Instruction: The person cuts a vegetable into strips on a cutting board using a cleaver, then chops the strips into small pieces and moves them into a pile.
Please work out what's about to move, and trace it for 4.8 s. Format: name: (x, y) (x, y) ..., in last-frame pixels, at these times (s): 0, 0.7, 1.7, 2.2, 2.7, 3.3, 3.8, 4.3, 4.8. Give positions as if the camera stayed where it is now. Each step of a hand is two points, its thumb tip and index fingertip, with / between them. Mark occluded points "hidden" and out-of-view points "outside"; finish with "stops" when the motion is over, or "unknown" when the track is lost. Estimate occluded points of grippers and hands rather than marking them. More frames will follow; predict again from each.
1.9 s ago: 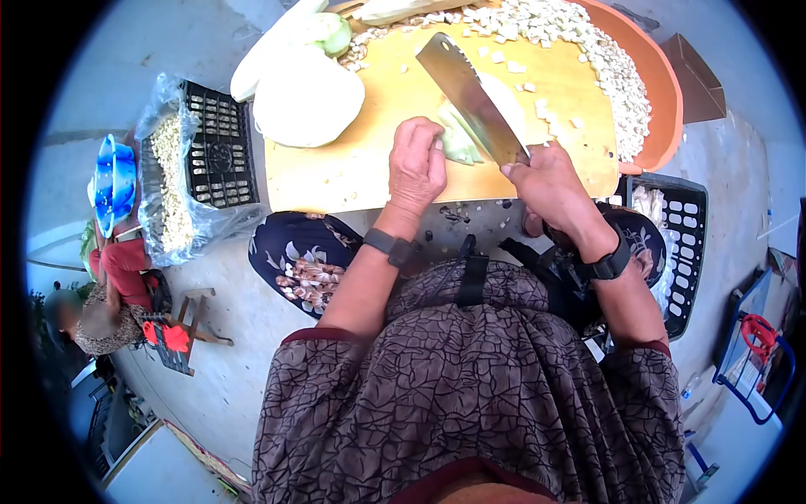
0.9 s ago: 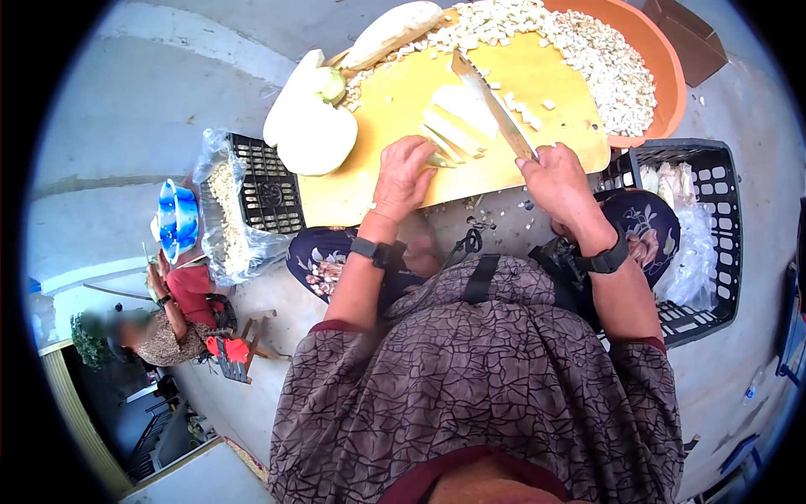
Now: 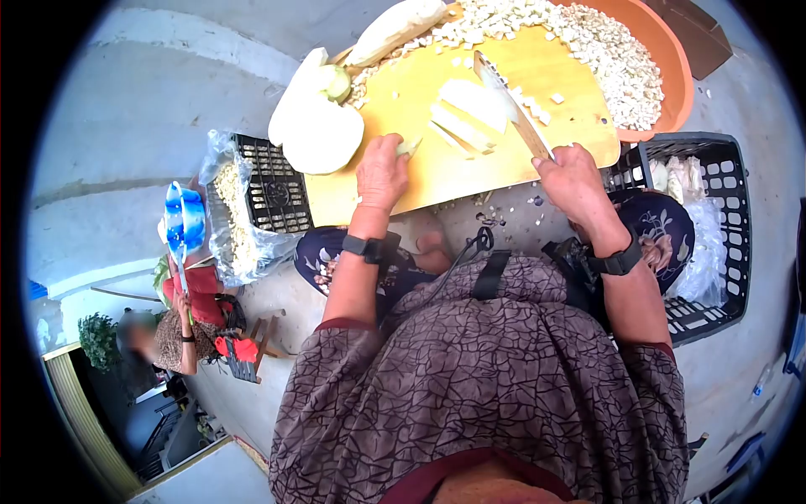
steel cleaver: (515, 108) (526, 113) (520, 118) (516, 114) (522, 110) (514, 110) (512, 113) (501, 130) (516, 109)
small pale green vegetable wedge: (405, 149) (388, 143) stops
bunch of pale vegetable slices: (460, 131) (468, 133) (463, 124) (417, 82) (397, 83) stops
large white half-moon vegetable slice: (476, 103) (476, 103) (476, 103) (476, 103) (477, 105) (469, 126) (470, 127) (477, 137) (478, 136)
left hand: (403, 156)/(400, 140) (450, 143)/(477, 119) (457, 143)/(480, 116) (410, 87)/(429, 62) (466, 119)/(477, 91) (412, 137)/(419, 127) (450, 147)/(472, 124) (470, 158)/(488, 130) (469, 160)/(472, 129)

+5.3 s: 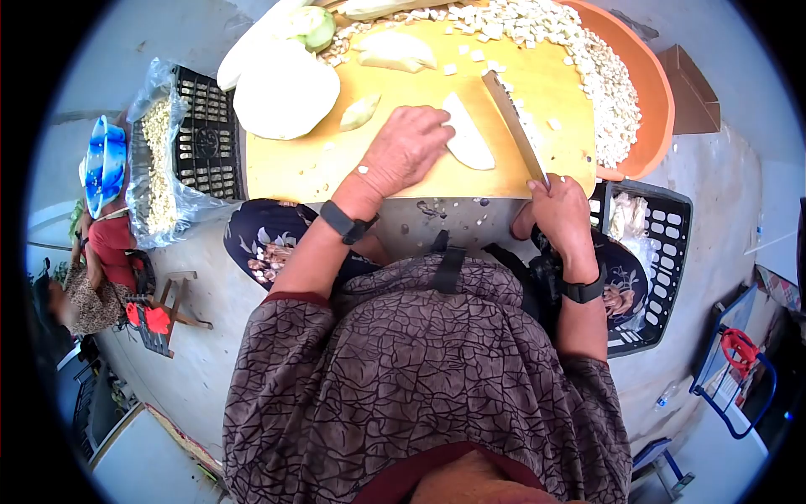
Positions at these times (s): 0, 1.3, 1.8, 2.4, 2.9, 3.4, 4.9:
steel cleaver: (515, 127) (480, 155) (483, 155) (477, 140) (471, 126) (463, 130) (461, 136)
left hand: (437, 149)/(450, 130) (464, 163)/(464, 157) (463, 159)/(469, 150) (465, 161)/(470, 150) (462, 162)/(467, 148) (462, 159)/(466, 149) (458, 158)/(461, 154)
right hand: (533, 180)/(540, 191) (529, 208)/(532, 206) (530, 203)/(533, 209) (524, 195)/(524, 199) (521, 178)/(520, 181) (511, 179)/(513, 184) (514, 190)/(514, 191)

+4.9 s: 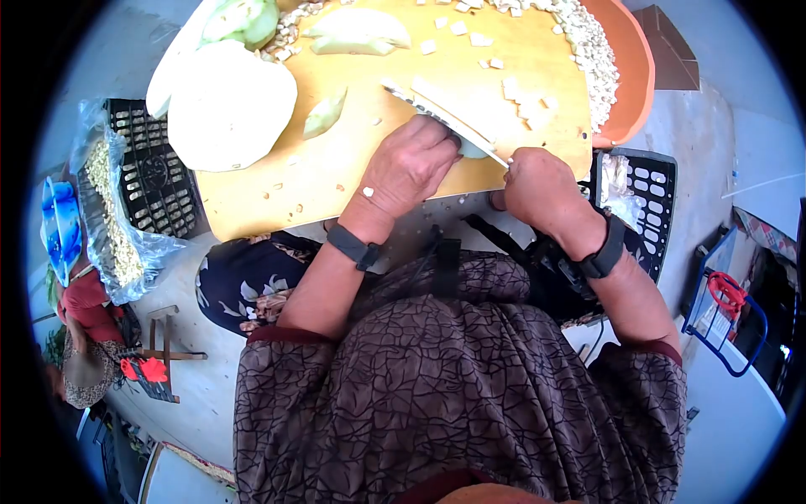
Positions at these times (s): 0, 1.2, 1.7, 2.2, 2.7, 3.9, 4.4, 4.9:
steel cleaver: (448, 126) (449, 124) (454, 132) (430, 120) (505, 92) (508, 119) (486, 123) (486, 117)
left hand: (448, 155)/(452, 150) (444, 152)/(450, 150) (445, 152)/(449, 148) (444, 151)/(451, 145) (445, 157)/(455, 142) (466, 162)/(460, 122) (459, 159)/(457, 125) (458, 160)/(455, 127)
right hand: (516, 186)/(515, 185) (504, 176)/(517, 182) (517, 194)/(520, 196) (494, 181)/(492, 180) (526, 165)/(537, 168) (528, 183)/(541, 195) (515, 187)/(526, 191) (527, 185)/(523, 178)

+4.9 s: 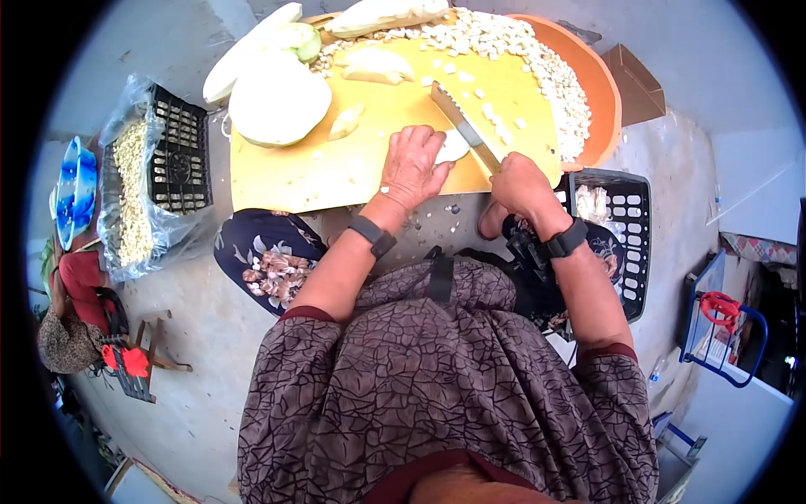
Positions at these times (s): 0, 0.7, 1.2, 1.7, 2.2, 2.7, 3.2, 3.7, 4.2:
steel cleaver: (467, 130) (466, 118) (469, 135) (448, 122) (464, 128) (447, 134) (464, 115) (446, 140) (441, 118)
large white half-moon vegetable slice: (446, 146) (447, 147) (443, 148) (444, 149) (439, 150) (437, 150) (432, 152) stops
left hand: (446, 165)/(444, 139) (445, 165)/(443, 139) (445, 166)/(441, 140) (445, 166)/(442, 140) (436, 169)/(431, 142) (432, 164)/(429, 143) (427, 168)/(426, 141) stops
right hand: (502, 180)/(499, 179) (493, 171)/(497, 173) (493, 187)/(507, 198) (476, 171)/(484, 170) (486, 182)/(501, 191) (474, 188)/(487, 189) (480, 168)/(493, 178) (473, 191)/(486, 200) (462, 166)/(474, 175)

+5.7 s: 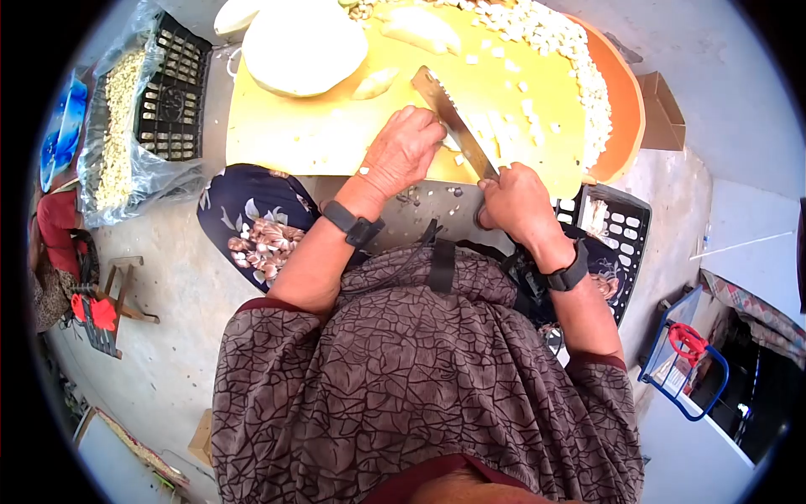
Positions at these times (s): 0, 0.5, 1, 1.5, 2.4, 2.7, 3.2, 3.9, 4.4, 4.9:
steel cleaver: (456, 123) (470, 101) (451, 127) (439, 116) (508, 122) (512, 122) (508, 122) (503, 129) (503, 128) (487, 128)
small pale green vegetable wedge: (375, 83) (375, 83) (375, 83) (375, 83) (386, 74) (385, 76) (435, 110) (445, 112) (455, 135) (462, 147)
left hand: (431, 145)/(438, 136) (429, 143)/(438, 131) (420, 140)/(427, 133) (426, 142)/(431, 135) (378, 95)/(389, 71) (377, 98)/(386, 71) (429, 128)/(426, 109) (449, 132)/(439, 108) (455, 149)/(468, 128) (454, 148)/(462, 143)
right hand: (485, 187)/(494, 195) (484, 160)/(493, 171) (476, 189)/(488, 196) (466, 174)/(477, 178) (531, 173)/(542, 178) (529, 173)/(539, 176) (526, 175)/(536, 176) (523, 177)/(532, 178) (520, 177)/(531, 180) (505, 188)/(513, 199)

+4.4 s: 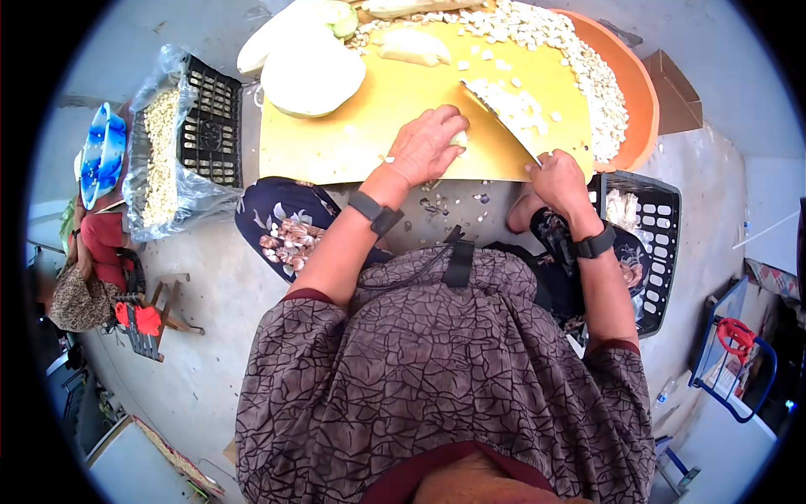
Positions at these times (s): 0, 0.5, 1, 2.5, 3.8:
steel cleaver: (502, 123) (482, 123) (477, 133) (465, 125) (491, 121)
left hand: (458, 148)/(465, 126) (455, 147)/(461, 141) (452, 146)/(461, 140) (448, 149)/(458, 142) (448, 141)/(461, 129)
right hand: (526, 167)/(540, 169) (507, 176)/(519, 187) (501, 182)/(511, 191) (494, 177)/(506, 186) (506, 175)/(519, 187)

